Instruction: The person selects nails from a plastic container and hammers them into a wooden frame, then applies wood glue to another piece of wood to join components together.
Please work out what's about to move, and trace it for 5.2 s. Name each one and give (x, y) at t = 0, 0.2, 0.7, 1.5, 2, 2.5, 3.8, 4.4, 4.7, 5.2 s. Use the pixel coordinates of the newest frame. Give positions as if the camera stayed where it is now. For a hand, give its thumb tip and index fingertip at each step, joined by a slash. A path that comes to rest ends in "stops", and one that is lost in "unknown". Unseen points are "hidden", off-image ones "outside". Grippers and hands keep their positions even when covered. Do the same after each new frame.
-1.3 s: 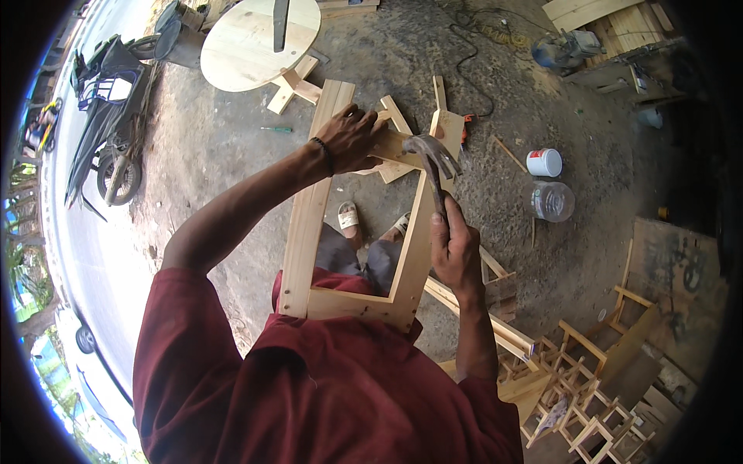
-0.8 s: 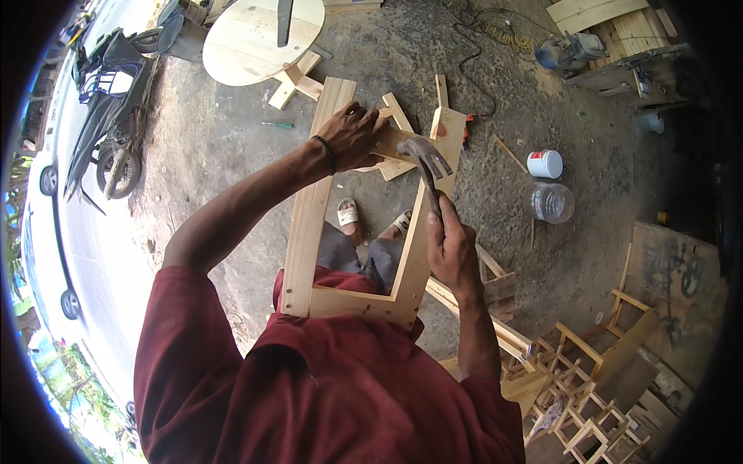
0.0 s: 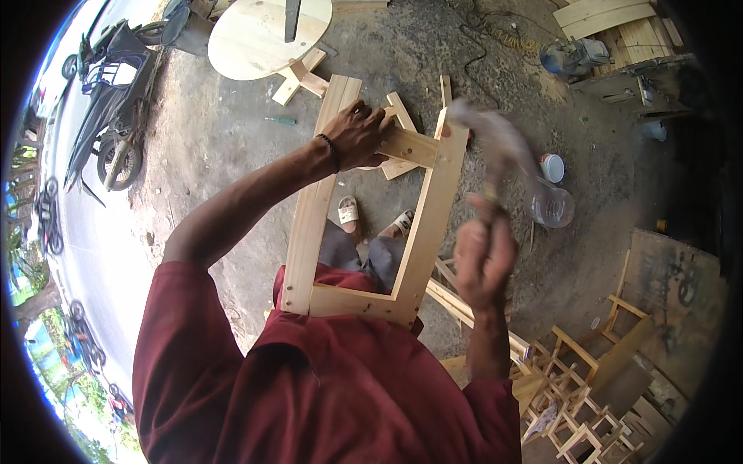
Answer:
claw hammer: (493, 168) (520, 197) (462, 186) (617, 362) (607, 338) (419, 208) (406, 191) (447, 164) (431, 158) (450, 152)
right hand: (474, 222)/(468, 202) (473, 232)/(466, 216) (444, 225)/(449, 215) (548, 314)/(520, 276) (574, 320)/(538, 290) (445, 242)/(443, 215) (449, 200)/(430, 187) (442, 207)/(436, 200) (441, 200)/(441, 191) (449, 192)/(445, 185)

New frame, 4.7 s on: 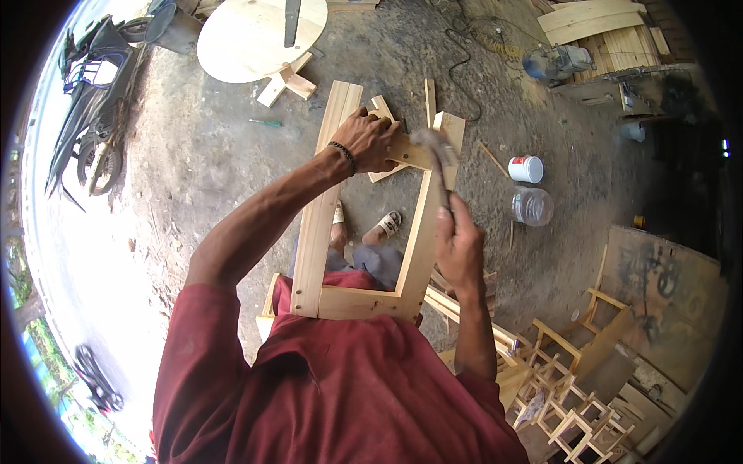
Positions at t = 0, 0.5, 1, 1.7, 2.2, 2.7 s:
claw hammer: (439, 174) (457, 170) (500, 160) (429, 182) (430, 177) (375, 205)
left hand: (390, 163)/(390, 131) (393, 160)/(393, 128) (389, 161)/(392, 128) (387, 165)/(388, 131) (367, 158)/(383, 124) (352, 150)/(363, 128)
right hand: (448, 212)/(447, 204) (457, 206)/(451, 198) (481, 210)/(472, 200) (430, 210)/(431, 211) (426, 207)/(427, 207) (422, 225)/(399, 204)

